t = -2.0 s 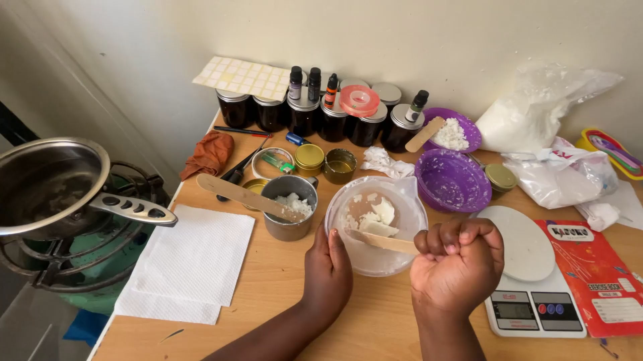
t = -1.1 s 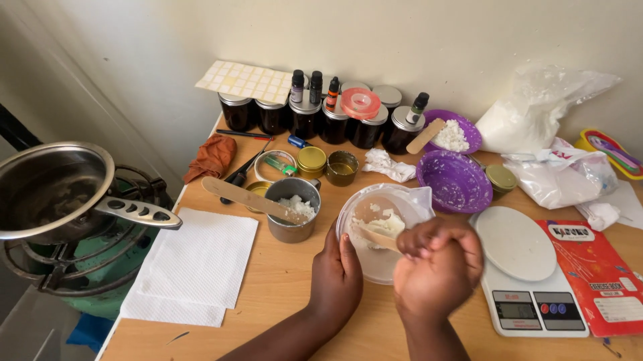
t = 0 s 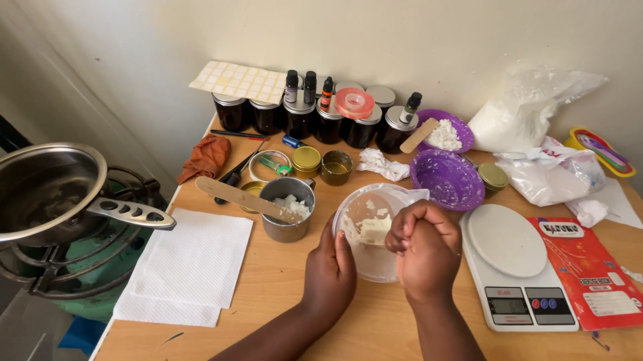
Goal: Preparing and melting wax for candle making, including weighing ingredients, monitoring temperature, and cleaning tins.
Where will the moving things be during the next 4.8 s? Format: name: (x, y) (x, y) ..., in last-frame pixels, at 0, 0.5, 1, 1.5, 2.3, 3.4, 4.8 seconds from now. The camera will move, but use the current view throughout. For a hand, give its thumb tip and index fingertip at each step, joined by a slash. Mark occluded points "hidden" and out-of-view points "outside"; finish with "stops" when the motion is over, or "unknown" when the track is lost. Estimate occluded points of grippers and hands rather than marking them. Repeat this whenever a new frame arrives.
wax-tipped wooden stick: (378, 244) (384, 245) (390, 247) (394, 245) (393, 233) (374, 230) (402, 240)
right hand: (407, 233)/(410, 237) (427, 230)/(429, 231) (432, 223)/(441, 222) (456, 232)/(465, 234) (451, 235)/(458, 240) (417, 228)/(428, 236) (462, 240)/(477, 241)

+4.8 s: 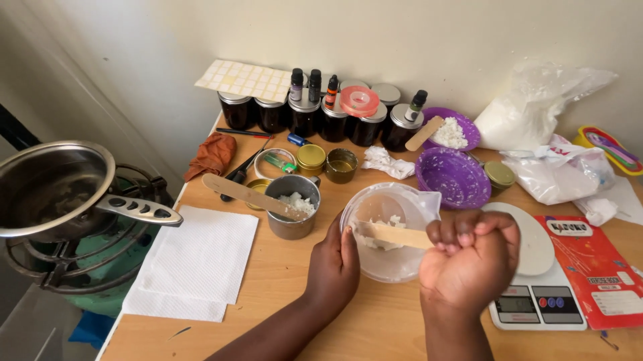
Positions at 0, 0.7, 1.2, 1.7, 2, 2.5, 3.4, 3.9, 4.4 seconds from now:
clear plastic measuring jug: (389, 232) (388, 235) (389, 233) (394, 242) (395, 237) (395, 229) (397, 234) (398, 225) (411, 255)
wax-tipped wooden stick: (404, 237) (390, 240) (399, 236) (387, 241) (416, 228) (437, 229) (318, 163) (324, 177) (324, 177)
white digital kitchen scale: (529, 267) (529, 267) (529, 267) (529, 267) (529, 267) (529, 267) (529, 267) (529, 267) (512, 266)
lump of white wax: (382, 234) (376, 229) (379, 228) (388, 243) (384, 235) (384, 246) (396, 252) (387, 250) (397, 284)
left hand: (347, 229)/(355, 209) (351, 233)/(356, 211) (349, 229)/(356, 206) (356, 232)/(364, 212) (354, 232)/(358, 207) (359, 222)/(365, 206) (380, 242)/(374, 201) (362, 230)/(359, 201) (363, 238)/(373, 219)
right hand: (465, 236)/(479, 237) (422, 228)/(426, 230) (449, 230)/(454, 233) (412, 230)/(421, 238) (451, 228)/(450, 232) (531, 252)/(547, 258) (329, 95)/(318, 92) (508, 130)/(506, 131) (488, 230)/(519, 215)

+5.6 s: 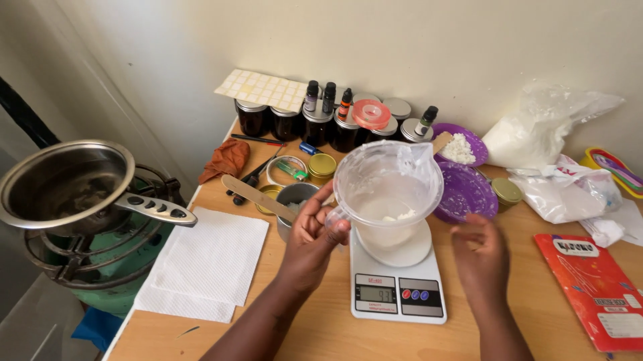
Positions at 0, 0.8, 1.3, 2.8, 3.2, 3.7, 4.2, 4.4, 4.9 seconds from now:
clear plastic measuring jug: (389, 195) (373, 182) (370, 182) (367, 191) (358, 179) (349, 169) stops
white digital kitchen scale: (396, 266) (396, 266) (396, 266) (396, 266) (396, 266) (396, 266) (399, 249) (398, 238) (398, 238)
empty purple bowl with wax residue: (465, 194) (475, 207) (500, 226) (514, 234) stops
purple bowl of wax flakes: (457, 146) (457, 146) (457, 146) (462, 149) (421, 217) (418, 191) stops
wide wooden stick: (441, 142) (441, 142) (441, 142) (443, 158) (423, 272) (423, 235) stops
lump of white wax: (396, 220) (383, 216) (378, 216) (376, 241) (371, 224) (361, 214) stops
left hand: (346, 222)/(332, 185) (311, 212)/(311, 170) (309, 209)/(309, 169) (288, 205)/(307, 169) (277, 195)/(295, 157) (274, 188)/(291, 155) stops
right hand: (452, 235)/(467, 217) (505, 220)/(511, 222) (527, 236)/(537, 244) (465, 165)/(461, 167) (434, 232)/(428, 234) (408, 333)/(406, 329) (383, 298)/(379, 283) (397, 293)/(390, 278) (435, 281)/(428, 261)

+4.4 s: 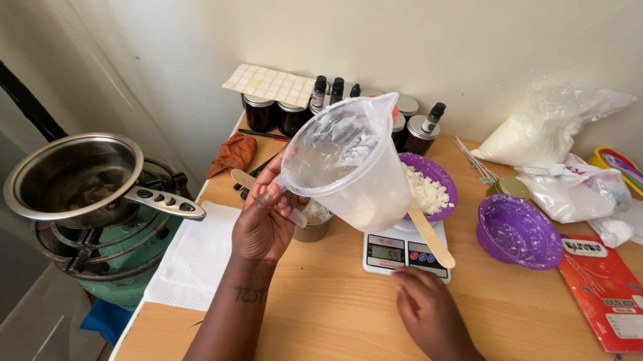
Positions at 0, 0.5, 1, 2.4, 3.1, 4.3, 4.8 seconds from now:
clear plastic measuring jug: (350, 164) (351, 165) (357, 170) (359, 171) (365, 154) (419, 124) (449, 140)
lump of white wax: (362, 212) (365, 213) (370, 217) (373, 218) (377, 200) hidden hidden
left hand: (277, 184)/(294, 150) (280, 186)/(296, 150) (289, 187)/(301, 154) (295, 186)/(306, 157) (285, 149)/(304, 131) (397, 173)/(432, 166) (409, 184)/(438, 192)
right hand: (400, 290)/(394, 274) (439, 279)/(431, 258) (439, 276)/(432, 256) (421, 259)/(428, 260) (436, 249)/(433, 259) stops

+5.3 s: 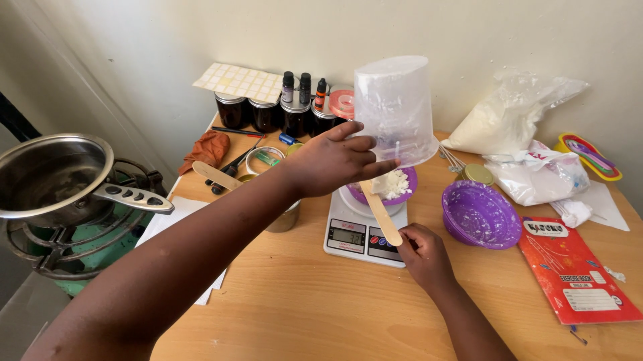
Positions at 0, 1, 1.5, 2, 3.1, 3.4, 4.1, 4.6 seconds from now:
clear plastic measuring jug: (395, 111) (353, 83) (312, 72) (302, 201) (327, 294) (324, 291) (316, 293) (314, 295)
empty purple bowl with wax residue: (481, 215) (481, 215) (481, 215) (481, 215) (481, 215) (481, 213) (499, 226) (466, 216)
left hand: (359, 158)/(390, 162) (325, 113)/(303, 75) (253, 117)/(247, 92) (230, 179)/(257, 146) (308, 230)/(325, 236) (310, 207)/(325, 227) stops
right hand: (398, 234)/(396, 245) (397, 232)/(393, 245) (406, 230)/(400, 238) (434, 221)/(430, 215) (537, 234)/(557, 223) (518, 232)/(536, 217) (540, 247)/(575, 230) (418, 190)/(413, 193)

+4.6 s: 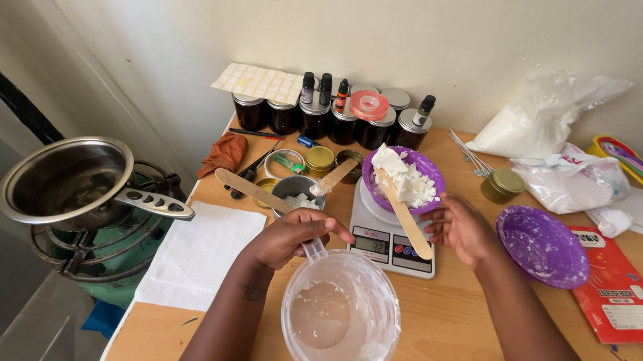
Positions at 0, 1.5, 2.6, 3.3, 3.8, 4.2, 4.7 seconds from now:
clear plastic measuring jug: (340, 309) (339, 304) (363, 290) (379, 262) (362, 196) (390, 216) (383, 198)
white digital kitchen scale: (392, 226) (392, 226) (392, 226) (392, 208) (392, 245) (402, 270) (414, 276)
empty purple bowl with wax residue: (542, 247) (542, 247) (474, 199) (470, 191) stops
purple bowl of wax flakes: (404, 180) (456, 142) stops
wide wooden stick: (405, 216) (434, 149) stops
lump of white wax: (389, 161) (453, 128) stops
left hand: (334, 221)/(351, 237) (330, 223)/(349, 243) (326, 211)/(342, 223) (296, 221)/(333, 191) (284, 195)/(297, 162) (317, 208)/(329, 176) (321, 200)/(326, 174)
right hand: (443, 195)/(437, 198) (477, 148)/(463, 156) (502, 225)/(495, 222) (410, 234)/(409, 207) (401, 251)/(394, 223) (432, 263)/(419, 237) (410, 279)/(429, 237)

